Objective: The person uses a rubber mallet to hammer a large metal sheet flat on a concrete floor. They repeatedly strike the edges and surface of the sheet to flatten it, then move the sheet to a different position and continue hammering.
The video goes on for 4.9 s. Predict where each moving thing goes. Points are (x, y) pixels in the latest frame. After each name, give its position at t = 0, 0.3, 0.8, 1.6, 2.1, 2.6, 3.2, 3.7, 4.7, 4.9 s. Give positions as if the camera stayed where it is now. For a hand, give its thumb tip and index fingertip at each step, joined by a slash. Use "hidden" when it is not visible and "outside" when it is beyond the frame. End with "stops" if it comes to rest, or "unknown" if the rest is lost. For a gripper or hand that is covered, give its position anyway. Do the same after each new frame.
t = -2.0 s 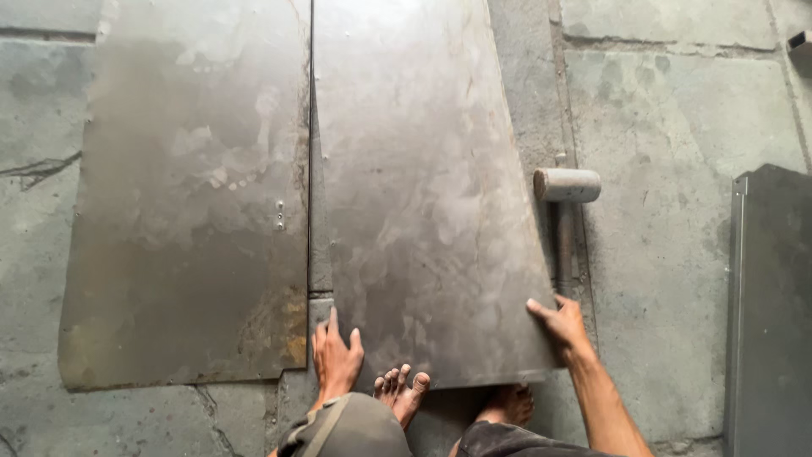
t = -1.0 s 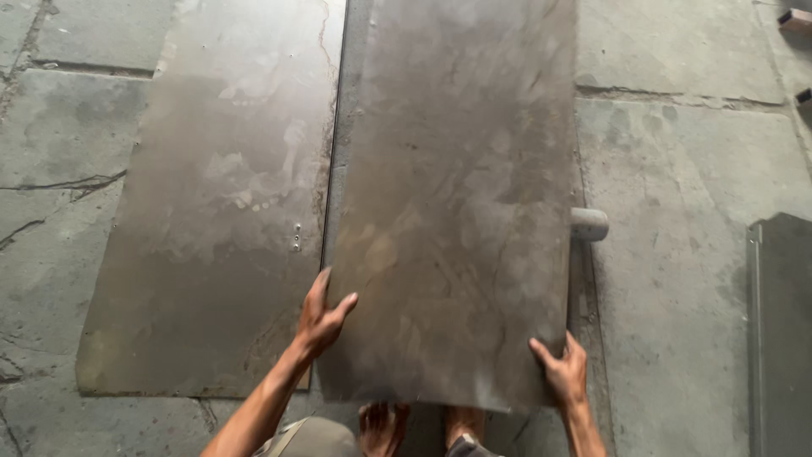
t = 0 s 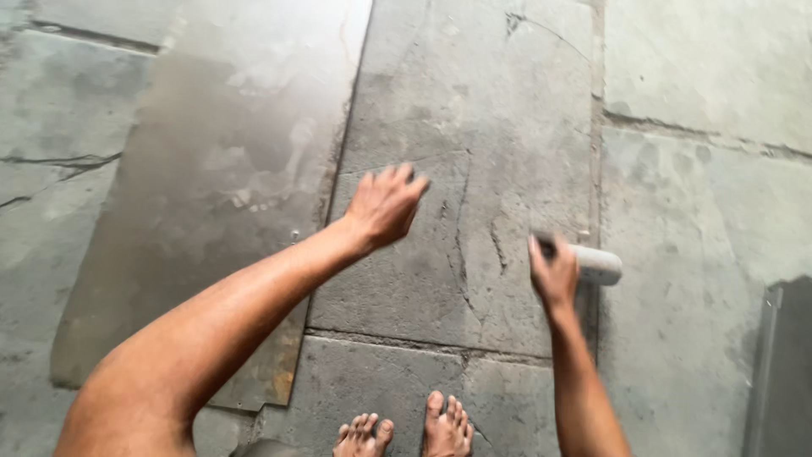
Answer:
metal sheet with rusty corner and three small holes: (228, 171) (228, 171) (213, 189) (245, 185) (400, 176) (418, 171) (411, 179) stops
mallet: (589, 279) (589, 279) (577, 282) (579, 283) (586, 282) (589, 305) (576, 349) (639, 327) (577, 224) (670, 214)
left hand: (405, 195)/(417, 180) (344, 228)/(346, 210) (314, 254)/(304, 259) (356, 255)/(351, 260) (497, 253)/(480, 251) (524, 305)/(517, 300) (510, 316)/(515, 250) (509, 314)/(514, 250) (506, 307)/(512, 243) (505, 307)/(511, 244)
right hand: (532, 238)/(538, 231) (548, 314)/(567, 301) (561, 307)/(584, 299) (561, 308)/(583, 300) (564, 310)/(587, 302) (554, 347)/(577, 352) (541, 397)/(542, 405) (563, 368)/(569, 377) (542, 288)/(547, 288) (572, 262)/(576, 267)

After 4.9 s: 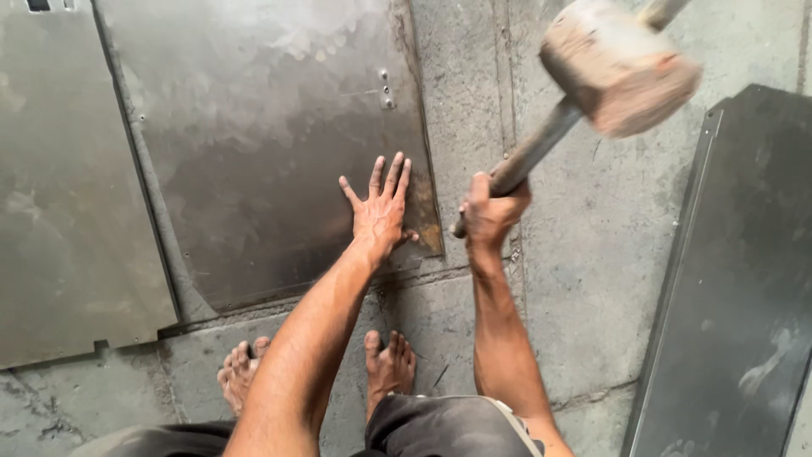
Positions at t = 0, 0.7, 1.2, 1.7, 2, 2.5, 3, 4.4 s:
mallet: (577, 104) outside outside outside outside (495, 5) (432, 68) (453, 223)
right hand: (471, 183)/(477, 189) (462, 102)/(468, 100) (411, 49)/(418, 44) (435, 4)/outside (432, 44)/(440, 36) (456, 91)/(461, 79) (445, 146)/(454, 132) (461, 287)/(467, 286)

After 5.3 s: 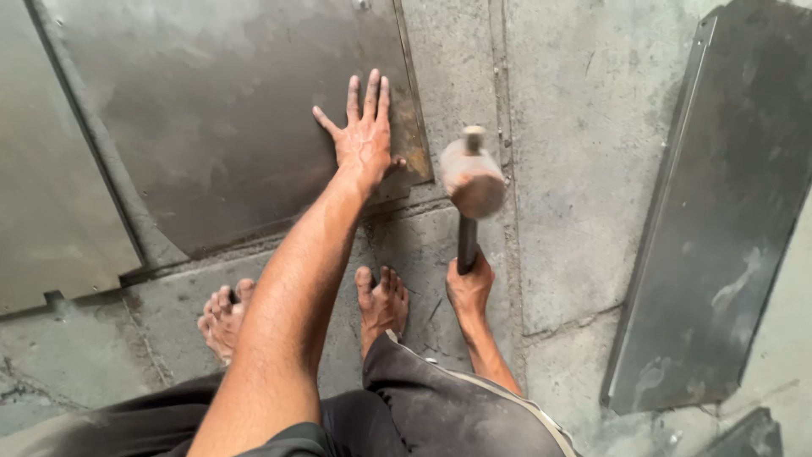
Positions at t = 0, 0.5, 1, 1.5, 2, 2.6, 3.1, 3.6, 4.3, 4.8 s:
mallet: (471, 207) (465, 30) (457, 33) (524, 101) (440, 108) (547, 181) (452, 161) (508, 187) (480, 195) (463, 116)
right hand: (456, 255)/(469, 244) (451, 100)/(459, 101) (449, 120)/(458, 123) (473, 163)/(479, 152) (438, 167)/(454, 169) (490, 220)/(483, 217) (450, 215)/(455, 216) (482, 239)/(472, 252) (464, 241)/(465, 251) (453, 173)/(459, 192)

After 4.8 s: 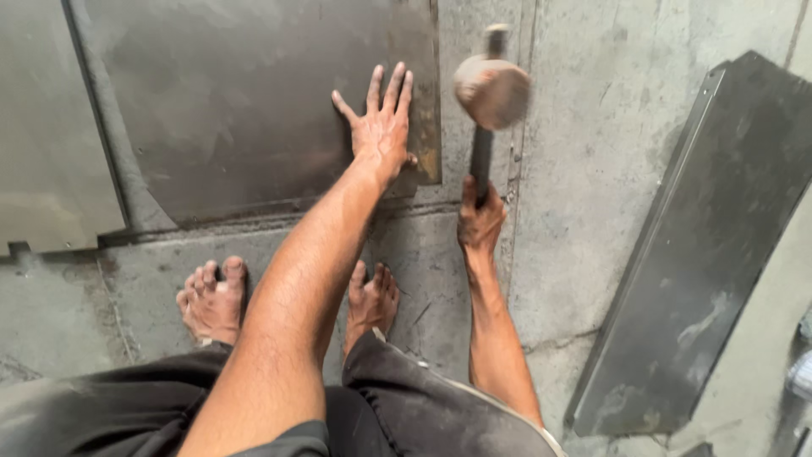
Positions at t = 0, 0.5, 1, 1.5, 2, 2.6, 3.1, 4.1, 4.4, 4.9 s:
mallet: (486, 124) (474, 52) (476, 22) outside outside outside outside outside outside (458, 183)
left hand: (412, 162)/(407, 75) (414, 160)/(410, 68) (414, 161)/(412, 60) stops
right hand: (469, 179)/(468, 199) (460, 115)/(460, 143) (473, 94)/(469, 117) (505, 62)/(491, 75) (529, 10)/(513, 23) outside outside outside/(464, 20) (467, 45)/(468, 80) (447, 226)/(454, 231)

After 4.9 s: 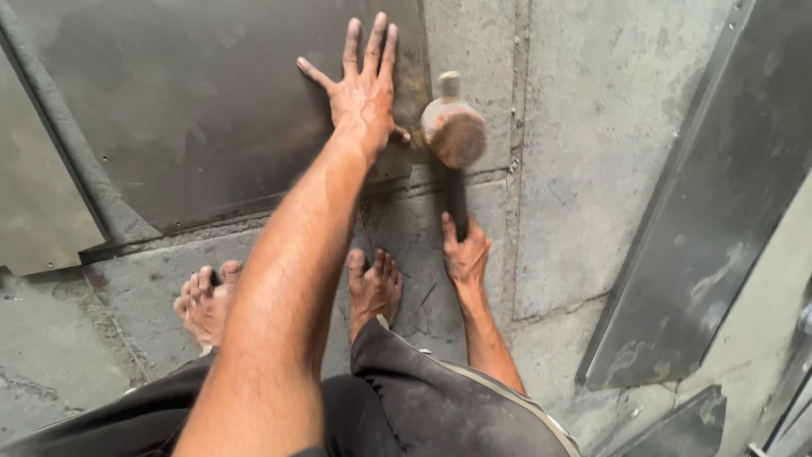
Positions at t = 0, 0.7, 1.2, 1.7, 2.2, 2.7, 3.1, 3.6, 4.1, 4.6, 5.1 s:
metal sheet with rusty corner and three small holes: (216, 63) (216, 63) outside outside outside stops
mallet: (454, 163) (552, 161) (552, 161) (552, 161) (552, 161) (549, 162) (572, 136) outside outside outside outside
left hand: (404, 142)/(388, 29) (149, 211)/(110, 162) (148, 211)/(105, 185) (193, 284)/(169, 289) (168, 292)/(157, 301) outside outside outside outside outside outside
right hand: (447, 212)/(455, 214) (502, 187)/(509, 181) (437, 132)/(438, 137) (444, 209)/(452, 205) (447, 251)/(456, 245) (510, 208)/(543, 211) (499, 152)/(503, 158) outside outside outside outside

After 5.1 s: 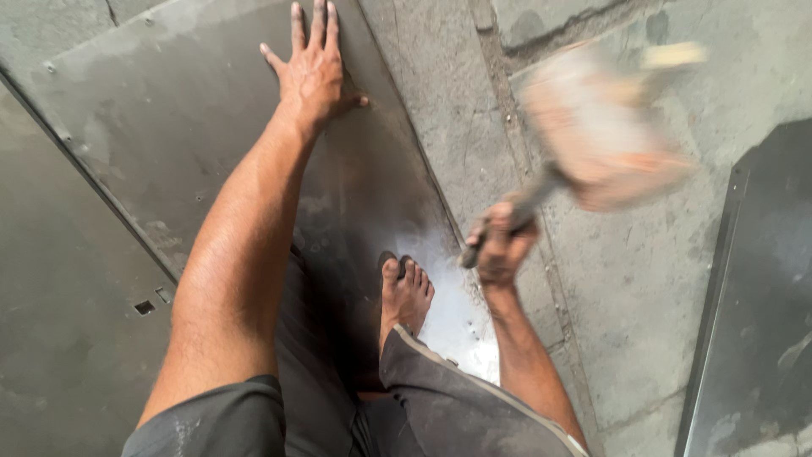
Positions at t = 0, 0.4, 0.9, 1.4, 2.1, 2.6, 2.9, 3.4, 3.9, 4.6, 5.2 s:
mallet: (571, 163) (515, 97) (411, 24) outside outside (405, 59) (486, 136) (449, 173) (497, 255) (491, 278) (480, 197)
left hand: (366, 106)/(328, 8) (364, 105)/(324, 4) (359, 102)/(325, 7) (365, 107)/(321, 7) (362, 106)/(308, 3) (364, 106)/(309, 5) (362, 106)/(320, 25) (374, 165)/(354, 87) (381, 181)/(363, 112) (383, 181)/(362, 123) (381, 180)/(362, 105)
right hand: (495, 206)/(486, 214) (465, 148)/(457, 171) (419, 92)/(417, 124) (404, 10)/(404, 26) (391, 33)/(401, 35) (398, 111)/(413, 113) (446, 169)/(452, 177) (446, 227)/(457, 229) (471, 294)/(475, 289) (482, 313)/(489, 307) (474, 251)/(473, 254)

